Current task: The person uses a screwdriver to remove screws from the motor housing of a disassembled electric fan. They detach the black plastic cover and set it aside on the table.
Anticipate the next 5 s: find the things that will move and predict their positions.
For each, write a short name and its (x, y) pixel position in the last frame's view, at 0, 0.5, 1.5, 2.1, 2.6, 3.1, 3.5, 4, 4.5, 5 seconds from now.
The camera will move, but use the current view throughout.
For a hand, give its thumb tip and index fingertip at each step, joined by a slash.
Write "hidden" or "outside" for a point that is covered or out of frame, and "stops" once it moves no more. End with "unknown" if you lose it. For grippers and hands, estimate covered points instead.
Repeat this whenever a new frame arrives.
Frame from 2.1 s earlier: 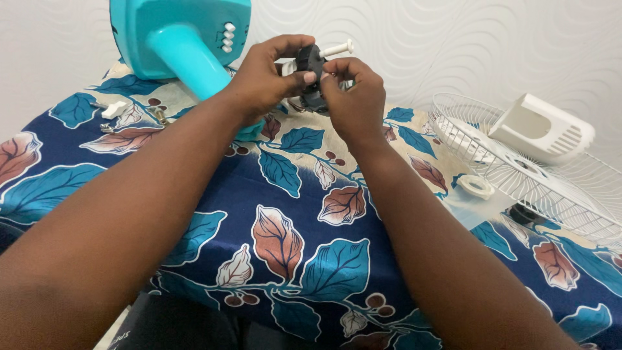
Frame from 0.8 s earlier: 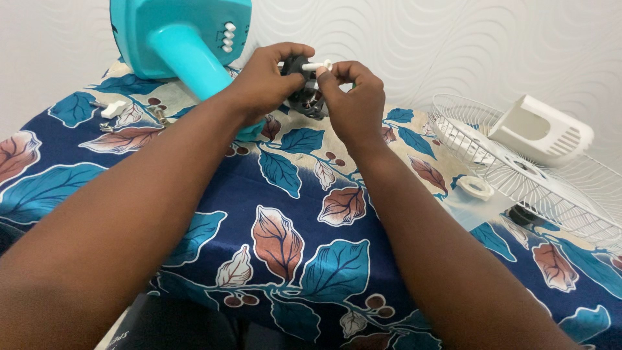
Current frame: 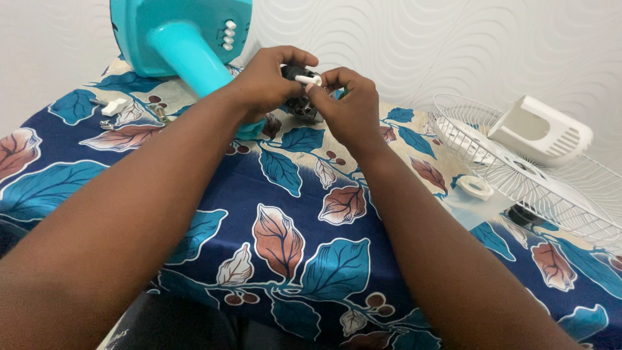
black plastic gearbox cover: (294, 76) (292, 92) (283, 95) (283, 99) (292, 98) (300, 92) (296, 102) stops
white oscillation knob: (309, 80) (306, 88) (296, 92) (295, 91) (308, 88) (310, 95) (306, 100) (305, 99) (310, 98) (312, 96)
left hand: (305, 93)/(314, 64) (295, 91)/(315, 60) (282, 57)/(305, 50) (291, 78)/(306, 55) (294, 80)/(311, 57) (306, 103)/(312, 70) (283, 126)/(289, 79) (286, 122)/(291, 83) (288, 122)/(293, 82) (291, 118)/(304, 85)
right hand: (311, 88)/(316, 86) (324, 92)/(317, 86) (296, 125)/(308, 125) (301, 117)/(333, 104) (316, 111)/(333, 96) (317, 115)/(340, 97) (311, 118)/(340, 99) (309, 120)/(339, 102) (334, 86)/(340, 98) (309, 99)/(326, 109)

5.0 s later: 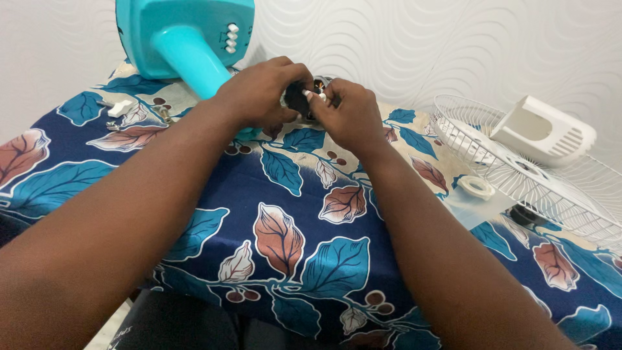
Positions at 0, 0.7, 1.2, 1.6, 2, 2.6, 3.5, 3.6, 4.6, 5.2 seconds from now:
black plastic gearbox cover: (298, 99) (294, 97) (300, 94) (303, 94) (302, 94) (302, 99) (297, 99) (298, 99) (316, 102) (317, 94)
white oscillation knob: (314, 95) (311, 100) (313, 100) (310, 99) (308, 99) (310, 100) (311, 104) (312, 104) (335, 104) (328, 88)
white plastic gear shaft: hidden hidden hidden hidden hidden hidden hidden hidden (307, 99) (308, 80)
left hand: (293, 118)/(306, 85) (298, 107)/(302, 91) (300, 105)/(296, 78) (300, 110)/(285, 87) (301, 110)/(286, 87) (301, 125)/(287, 87) (296, 120)/(303, 81) (294, 118)/(304, 76) (279, 118)/(291, 82) (308, 92)/(314, 69)
right hand: (311, 98)/(328, 108) (307, 105)/(321, 108) (311, 105)/(322, 112) (311, 102)/(321, 111) (311, 98)/(321, 115) (315, 103)/(326, 110) (294, 111)/(313, 92) (294, 113)/(312, 85) (324, 104)/(330, 101) (328, 90)/(330, 86)

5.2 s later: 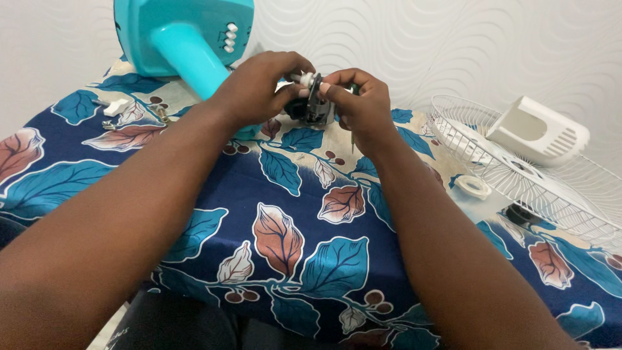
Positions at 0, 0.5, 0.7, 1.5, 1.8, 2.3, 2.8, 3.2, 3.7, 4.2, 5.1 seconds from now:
black plastic gearbox cover: (314, 93) (312, 81) (309, 83) (313, 80) (314, 81) (313, 83) (320, 76) stops
white oscillation knob: (325, 87) (324, 77) (321, 79) (333, 78) (330, 77) (322, 77) (331, 73) (340, 79) stops
white plastic gear shaft: (305, 80) (304, 68) (300, 67) (302, 69) (303, 70) (302, 72) (308, 65) stops
green-handled screwdriver: (355, 93) (355, 136) (351, 142) (349, 89) (349, 88) (352, 88) (355, 89) stops
left hand: (305, 91)/(311, 68) (296, 63)/(300, 60) (294, 54)/(285, 60) (294, 49)/(285, 73) (300, 52)/(286, 76) (299, 55)/(287, 74) (290, 50)/(290, 60) (291, 63)/(291, 60) (291, 54)/(292, 62) stops
right hand: (325, 90)/(327, 85) (333, 74)/(331, 86) (327, 78)/(324, 95) (324, 77)/(326, 80) (328, 72)/(330, 84) (329, 67)/(332, 100) (335, 67)/(330, 88) (331, 75)/(331, 80) (334, 73)/(334, 78) stops

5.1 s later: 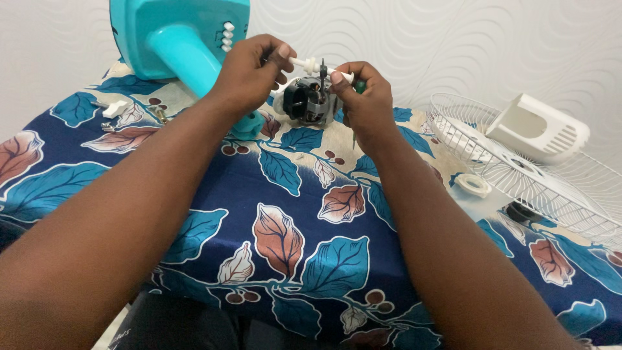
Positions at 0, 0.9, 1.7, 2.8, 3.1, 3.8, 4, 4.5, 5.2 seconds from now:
black plastic gearbox cover: (324, 77) (323, 76) (324, 76) (321, 77) (323, 77) (320, 76) (317, 78) (313, 65) (316, 65)
white oscillation knob: (343, 76) (343, 74) (345, 73) (345, 72) (346, 72) (348, 70) (350, 70) (301, 123) (299, 143)
white plastic gear shaft: (310, 65) (309, 64) (311, 64) (308, 64) (310, 63) (306, 64) (304, 63) (298, 52) (302, 56)
green-handled screwdriver: (360, 87) (360, 86) (361, 86) (362, 85) (363, 85) (365, 85) (356, 135) (329, 115) (350, 92)
left hand: (291, 52)/(292, 58) (293, 55)/(290, 64) (293, 51)/(291, 70) (295, 60)/(295, 60) (296, 65)/(294, 56) (294, 66)/(293, 59) (293, 65)/(292, 56) (286, 52)/(286, 48) (290, 55)/(289, 51)
right hand: (334, 72)/(335, 74) (335, 71)/(335, 74) (339, 67)/(337, 74) (339, 66)/(337, 76) (342, 64)/(338, 78) (345, 61)/(339, 79) (348, 62)/(343, 77) (304, 133)/(311, 126) (316, 90)/(329, 65)

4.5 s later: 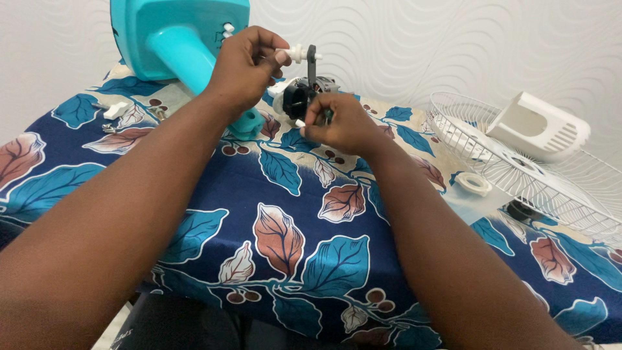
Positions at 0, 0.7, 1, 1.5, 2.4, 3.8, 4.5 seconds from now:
black plastic gearbox cover: (312, 66) (315, 66) (318, 74) (340, 75) (364, 141) stops
white oscillation knob: (301, 123) (299, 144) stops
white plastic gear shaft: (297, 53) (301, 57) (304, 63) (307, 61) (312, 79) (380, 111) (376, 128)
green-handled screwdriver: (328, 116) (349, 92) (348, 94) (364, 89) (361, 93) hidden hidden
left hand: (286, 54)/(285, 50) (289, 57)/(289, 52) (292, 61)/(292, 58) (293, 59)/(292, 59) (301, 70)/(298, 72) (319, 108)/(301, 111) (319, 104)/(301, 112)
right hand: (304, 133)/(310, 127) (316, 91)/(329, 66) (307, 96)/(323, 55) (329, 89)/(340, 77) (333, 86)/(333, 100) (381, 96)/(380, 105) (373, 114)/(379, 130)

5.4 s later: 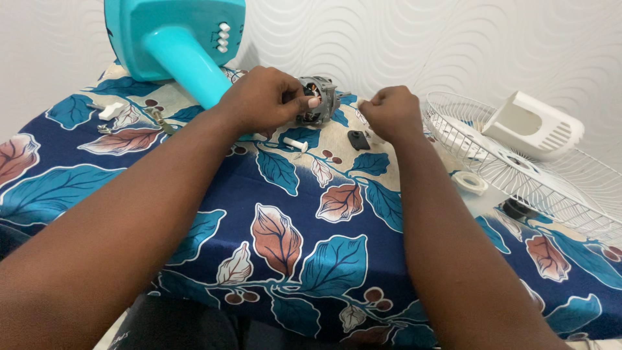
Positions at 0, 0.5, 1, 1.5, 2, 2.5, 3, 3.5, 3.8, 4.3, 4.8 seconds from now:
left hand: (317, 101)/(297, 113) (315, 101)/(295, 113) (306, 119)/(295, 113) (291, 150)/(286, 142) (287, 154)/(286, 148) (286, 130)/(282, 123) (174, 136)/(170, 124) (234, 160)/(221, 155) (188, 130)/(179, 130) (109, 127)/(111, 115) (102, 137)/(85, 116)
right hand: (360, 106)/(372, 111) (299, 152)/(305, 149) (306, 145)/(306, 144) stops

